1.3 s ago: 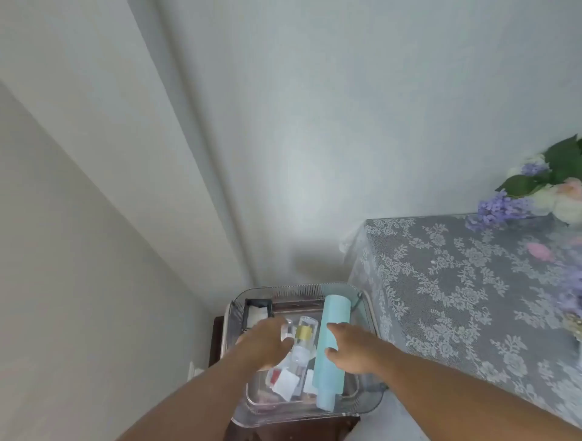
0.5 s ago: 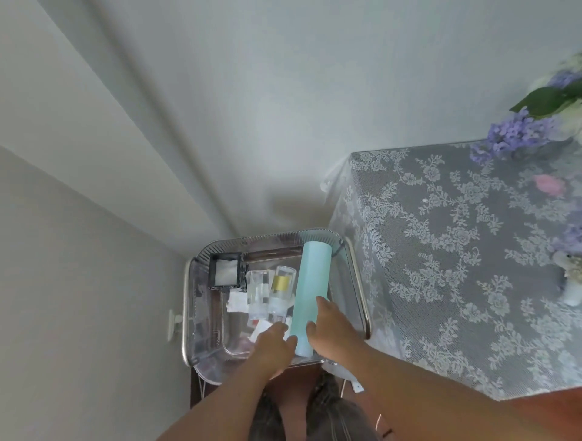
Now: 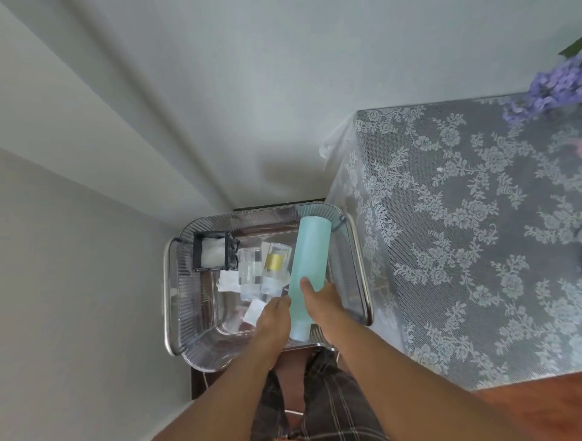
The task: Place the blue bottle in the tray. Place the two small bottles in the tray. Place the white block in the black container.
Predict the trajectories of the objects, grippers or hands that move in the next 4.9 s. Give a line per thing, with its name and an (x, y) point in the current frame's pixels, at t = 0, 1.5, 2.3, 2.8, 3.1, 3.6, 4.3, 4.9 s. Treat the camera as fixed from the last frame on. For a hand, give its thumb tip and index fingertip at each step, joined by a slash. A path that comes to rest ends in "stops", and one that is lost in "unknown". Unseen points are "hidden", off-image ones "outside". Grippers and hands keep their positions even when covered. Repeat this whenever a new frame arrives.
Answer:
tall light blue bottle: (309, 271) (317, 225) stops
small clear bottle with yellow label: (275, 267) hidden (282, 256) (282, 241) stops
small clear bottle with white cap: (250, 272) (250, 272) (250, 272) (256, 274) (259, 275) (260, 261) (258, 239) (257, 240)
left hand: (286, 297)/(295, 303) (277, 247)/(285, 246) (279, 278)/(271, 258) (270, 265)/(265, 247) (250, 299)/(243, 279) (256, 276)/(250, 261) (264, 259)/(252, 241) (279, 287)/(274, 272)
right hand: (303, 277)/(312, 282) (340, 241)/(336, 236) (290, 269)/(291, 268) (290, 259)/(285, 249) (277, 288)/(270, 284) (273, 270)/(267, 268) (278, 260)/(276, 250) (317, 264)/(323, 260)

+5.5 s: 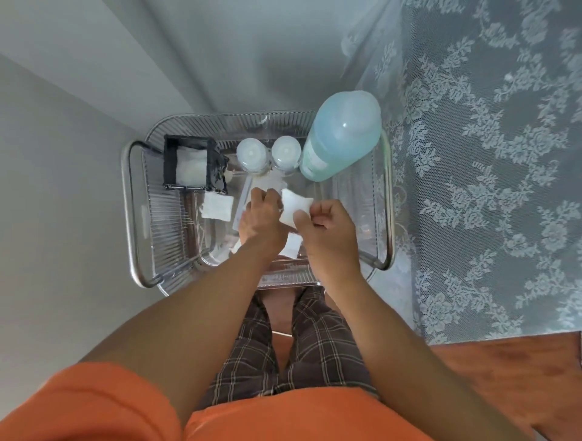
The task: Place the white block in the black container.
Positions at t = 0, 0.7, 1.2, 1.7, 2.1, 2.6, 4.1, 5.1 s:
white square pad: (296, 207) (154, 176) (166, 174) (172, 170) (178, 167) hidden hidden hidden
white square pad: (260, 227) (206, 268) (200, 285) (191, 286) (178, 203) (206, 163) (174, 170) hidden
white square pad: (292, 246) (292, 246) (292, 246) (292, 246) (292, 246) (278, 253) (228, 166) (204, 158)
white square pad: (236, 246) (236, 246) (236, 246) (236, 246) (236, 246) (236, 246) (257, 245) (187, 225)
left hand: (280, 222)/(276, 204) (206, 268)/(195, 248) (203, 283)/(194, 259) (195, 284)/(188, 266) (156, 206)/(168, 176) (178, 159)/(183, 125) (237, 252)/(242, 220) (174, 221)/(165, 217)
right hand: (298, 212)/(307, 214) (202, 164)/(206, 161) (206, 154)/(205, 148) (205, 166)/(202, 176) (226, 175)/(208, 165) (288, 252)/(280, 250) (213, 173)/(205, 167) (199, 161)/(188, 167)

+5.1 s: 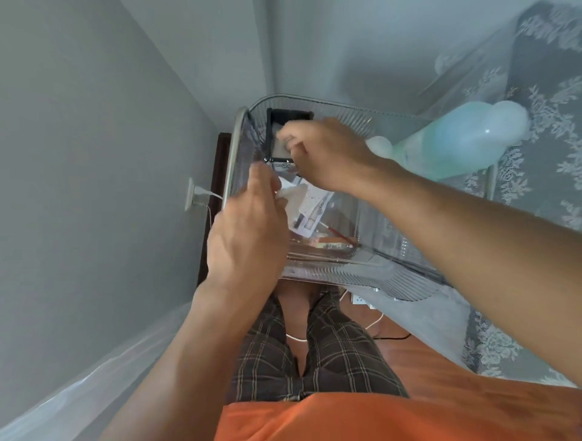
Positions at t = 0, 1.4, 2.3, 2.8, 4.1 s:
white square pad: (293, 200) (291, 139) (275, 142) hidden hidden
white square pad: hidden hidden (309, 168) (285, 133) (276, 140)
left hand: (277, 194)/(273, 188) (310, 165)/(296, 131) (300, 207)/(279, 170) (285, 202)/(272, 143) (322, 250)/(316, 210)
right hand: (301, 142)/(283, 147) (340, 237)/(330, 235) (318, 169)/(320, 158) (292, 142)/(297, 124) (345, 242)/(356, 210)

